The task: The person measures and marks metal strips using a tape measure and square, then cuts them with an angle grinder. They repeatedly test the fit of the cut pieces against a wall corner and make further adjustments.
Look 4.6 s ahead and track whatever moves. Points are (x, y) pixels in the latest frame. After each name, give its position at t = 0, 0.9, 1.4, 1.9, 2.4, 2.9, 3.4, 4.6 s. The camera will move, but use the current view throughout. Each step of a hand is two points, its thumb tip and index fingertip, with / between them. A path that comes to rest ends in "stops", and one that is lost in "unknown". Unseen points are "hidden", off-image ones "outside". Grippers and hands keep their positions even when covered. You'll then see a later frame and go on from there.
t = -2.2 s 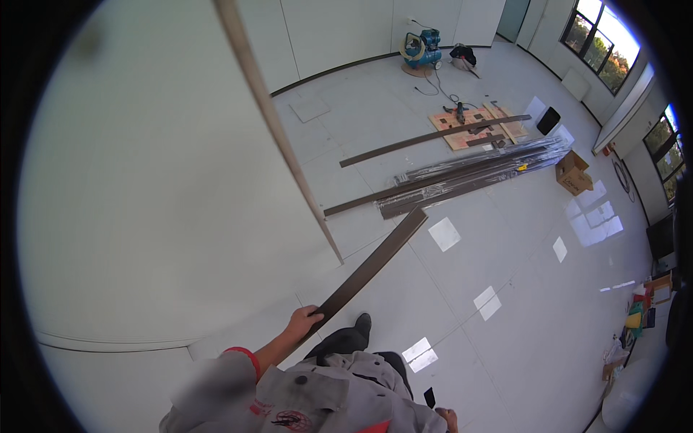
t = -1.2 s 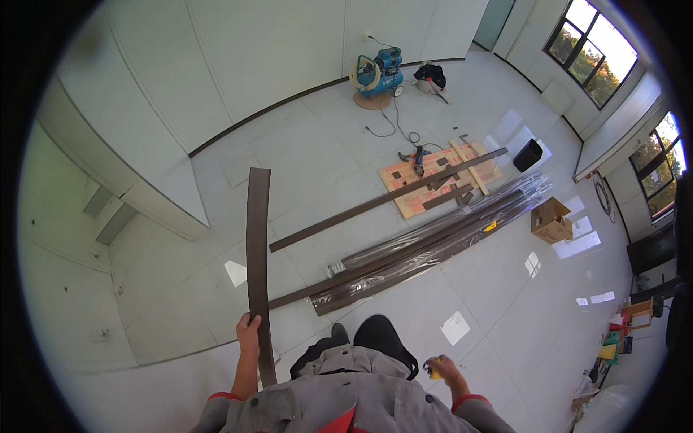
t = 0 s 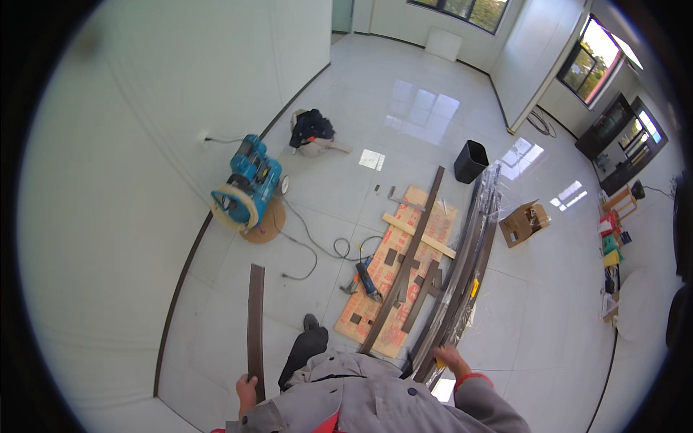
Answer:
short brown metal strip: (256, 352) (334, 141) (391, 133) (426, 170) (433, 197) (434, 206) stops
long brown metal strip: (412, 251) (412, 251) (412, 251) (412, 251) (412, 251) (412, 251) (404, 254) (420, 204)
yellow tape measure: (440, 359) (415, 197) (348, 228) (376, 174) (399, 187) (398, 218) (345, 222) hidden
blue angle grinder: (368, 281) (368, 281) (368, 281) (368, 281) (368, 281) (368, 281) (368, 281) (405, 259)
left hand: (252, 382)/(249, 381) (315, 138)/(314, 139) (384, 116)/(384, 117) (428, 159)/(430, 161) (437, 187)/(439, 190) (438, 192)/(443, 195) (415, 211)/(421, 218) (398, 223)/(409, 230)
right hand: (424, 353)/(431, 357) (412, 191)/(412, 202) (358, 225)/(353, 233) (378, 169)/(377, 179) (400, 182)/(401, 191) (401, 218)/(400, 226) (348, 230)/(345, 238) (412, 239)/(413, 243)

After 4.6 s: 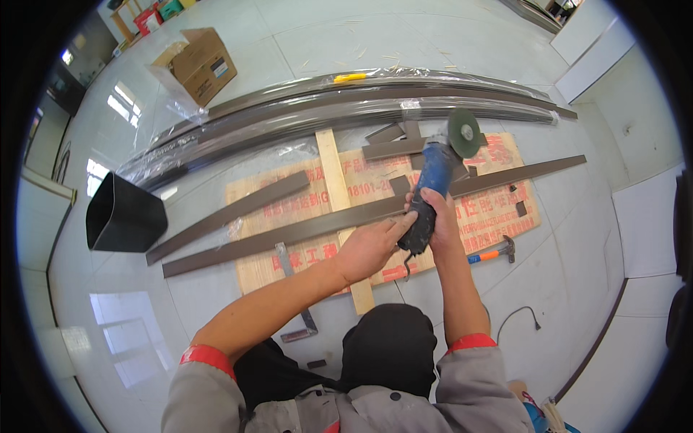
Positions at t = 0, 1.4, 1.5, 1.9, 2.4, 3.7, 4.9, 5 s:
blue angle grinder: (435, 186) (475, 179) (459, 173) (450, 173) (424, 172) (351, 231) stops
left hand: (398, 255)/(412, 212) (436, 253)/(455, 209) (421, 251)/(440, 210) (405, 253)/(420, 206) (412, 257)/(406, 233) (312, 246)/(308, 220) stops
right hand: (429, 189)/(421, 185) (483, 172)/(462, 175) (465, 167)/(445, 172) (443, 171)/(426, 175) (400, 192)/(411, 185) (343, 238)/(348, 233) stops

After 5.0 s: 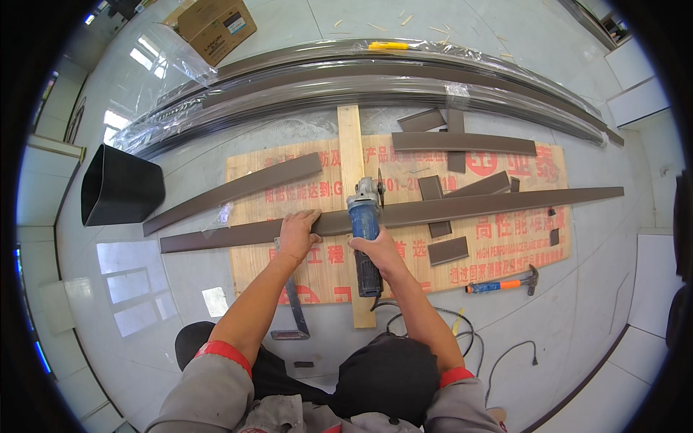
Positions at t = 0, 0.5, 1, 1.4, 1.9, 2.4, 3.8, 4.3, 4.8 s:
long brown metal strip: (384, 215) (384, 216) (386, 215) (386, 216) (387, 215) (388, 217) (285, 243) stops
blue angle grinder: (365, 231) (365, 233) (367, 239) (368, 244) (369, 250) (369, 254) (477, 277) (478, 282) (476, 268)
left hand: (319, 241)/(318, 211) (319, 240)/(319, 211) (319, 240)/(319, 211) (320, 240)/(319, 211) (320, 240)/(320, 211) (320, 240)/(320, 211) (416, 325)/(432, 296) (414, 325)/(431, 300) (399, 286)/(412, 255)
right hand: (351, 240)/(361, 233) (352, 245)/(361, 239) (353, 250)/(362, 244) (355, 255)/(365, 248) (356, 263)/(367, 252) (358, 268)/(368, 255) (473, 272)/(456, 265) (470, 278)/(458, 274) (465, 263)/(466, 266)

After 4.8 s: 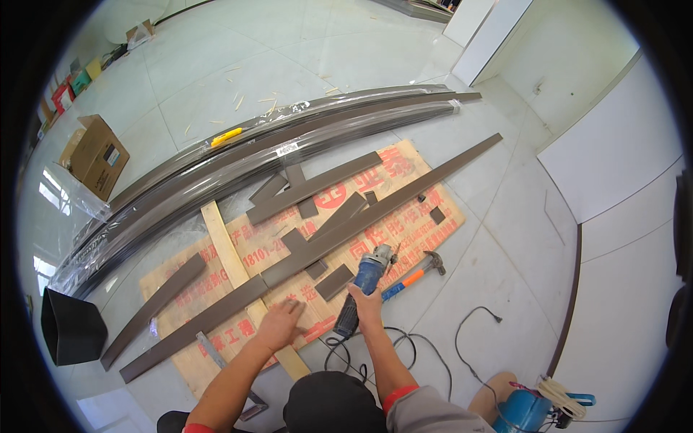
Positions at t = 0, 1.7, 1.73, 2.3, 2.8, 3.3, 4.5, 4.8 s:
long brown metal strip: (195, 327) (172, 337) (170, 337) (164, 345) (150, 311) (181, 371) (602, 353) (643, 225)
blue angle grinder: (365, 284) (395, 255) stops
metal try square: (220, 360) (220, 360) (220, 360) (236, 367) (240, 356) stops
left hand: (306, 330)/(302, 301) (224, 399)/(220, 385) (231, 407)/(229, 392) (244, 419)/(245, 409) (179, 415)/(172, 401) outside unknown
right hand: (352, 285)/(359, 287) (273, 302)/(267, 283) (262, 298)/(254, 277) (245, 313)/(225, 298) (240, 307)/(222, 286) (319, 400)/(300, 366) outside/(602, 417) (650, 322)/(646, 315)

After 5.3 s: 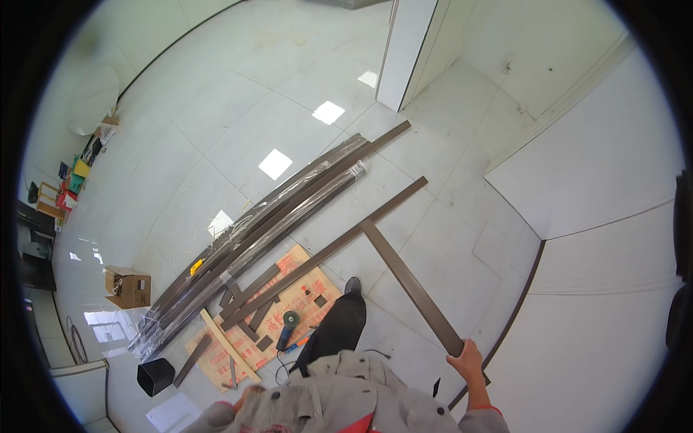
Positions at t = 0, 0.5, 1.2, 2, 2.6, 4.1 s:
long brown metal strip: (420, 298) (441, 206) (362, 43) outside outside outside
left hand: (265, 381)/(265, 382) (302, 160)/(300, 162) (280, 102)/(277, 107) (293, 26)/(291, 29) outside outside
right hand: (448, 359)/(463, 345) (459, 263)/(473, 259) (386, 52)/(397, 55) outside/(376, 1) outside outside

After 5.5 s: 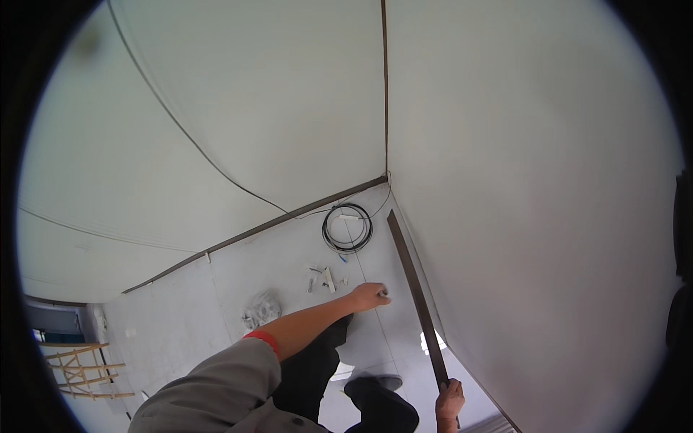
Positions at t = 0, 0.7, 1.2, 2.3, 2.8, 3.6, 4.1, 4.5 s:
long brown metal strip: (421, 306) (422, 272) (418, 259) (413, 250) (413, 247) (414, 247) (413, 248) (417, 253)
left hand: (387, 301)/(381, 293) (406, 230)/(395, 225) (404, 218)/(395, 206) (386, 196)/(383, 182) (394, 198)/(387, 189) stops
right hand: (441, 383)/(448, 381) (448, 354)/(448, 351) (441, 336)/(443, 334) (438, 328)/(441, 326) (437, 326)/(439, 328) (438, 324)/(440, 326) (438, 324)/(439, 323) (442, 355)/(450, 354)

